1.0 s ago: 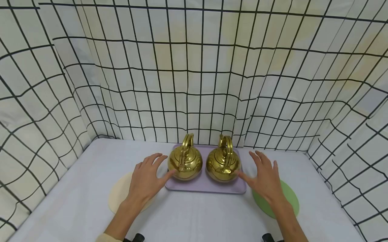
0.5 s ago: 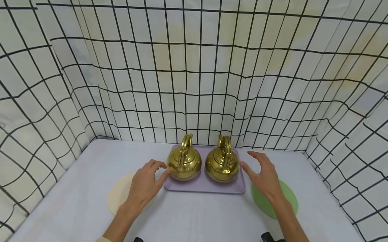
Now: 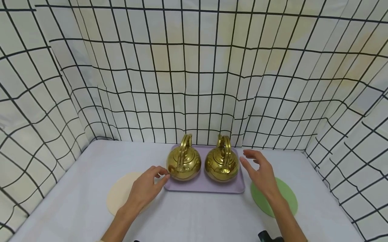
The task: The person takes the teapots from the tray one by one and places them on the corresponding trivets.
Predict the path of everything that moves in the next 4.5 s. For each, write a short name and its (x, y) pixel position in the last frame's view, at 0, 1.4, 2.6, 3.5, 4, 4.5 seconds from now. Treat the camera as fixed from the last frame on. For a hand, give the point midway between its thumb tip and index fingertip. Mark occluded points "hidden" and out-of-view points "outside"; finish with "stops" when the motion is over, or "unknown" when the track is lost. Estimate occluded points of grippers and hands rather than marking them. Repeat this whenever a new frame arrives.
left hand: (162, 175) (160, 184) stops
right hand: (234, 154) (223, 154) (220, 153) (219, 155) (220, 154) (222, 153)

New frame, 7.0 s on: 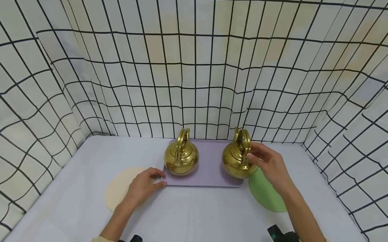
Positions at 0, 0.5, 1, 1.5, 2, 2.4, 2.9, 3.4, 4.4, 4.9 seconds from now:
gold metal teapot: (240, 159) (243, 159) (247, 161) (252, 162) (257, 165) (260, 165) (264, 167) (269, 171) (275, 179) (276, 181)
right hand: (238, 150) (242, 150) (247, 150) (252, 151) (258, 154) (261, 155) (266, 157) (270, 159) (278, 165) (279, 167)

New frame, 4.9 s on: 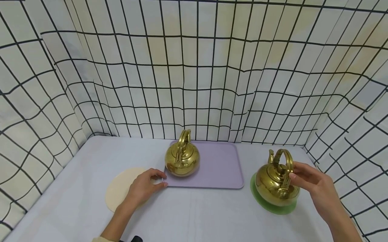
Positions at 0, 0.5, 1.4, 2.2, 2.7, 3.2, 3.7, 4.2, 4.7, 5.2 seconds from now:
right hand: (280, 169) (280, 170) (282, 177) (289, 166) (287, 158) (280, 152) (265, 151) (250, 153) (238, 157) (231, 161)

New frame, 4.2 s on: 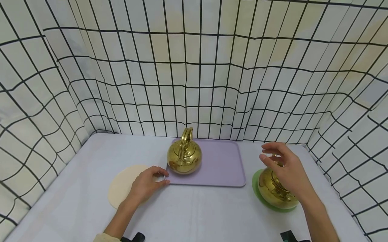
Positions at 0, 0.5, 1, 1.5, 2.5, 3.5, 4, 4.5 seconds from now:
right hand: (253, 151) (241, 155) (233, 159) (227, 161) (218, 171) (216, 178) (215, 178) unknown

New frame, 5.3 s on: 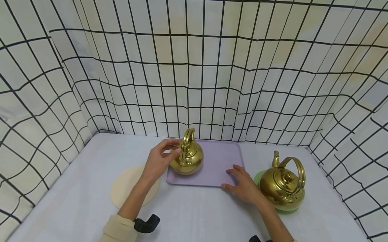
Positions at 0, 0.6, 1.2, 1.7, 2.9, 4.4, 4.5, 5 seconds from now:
gold metal teapot: (186, 157) (186, 157) (186, 156) (186, 157) (186, 156) (180, 158) (179, 158) (174, 157)
left hand: (174, 146) (177, 145) (178, 146) (179, 147) (178, 146) (169, 146) (168, 145) (162, 145)

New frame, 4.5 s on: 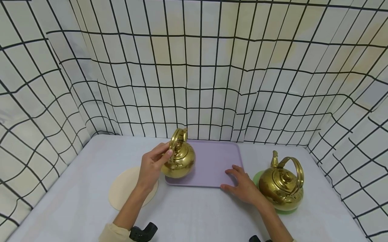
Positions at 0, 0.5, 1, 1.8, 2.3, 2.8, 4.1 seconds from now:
gold metal teapot: (178, 159) (173, 158) (170, 160) (162, 161) (157, 163) (152, 166) (138, 174)
left hand: (166, 146) (161, 145) (156, 146) (147, 148) (142, 150) (136, 153) (118, 162)

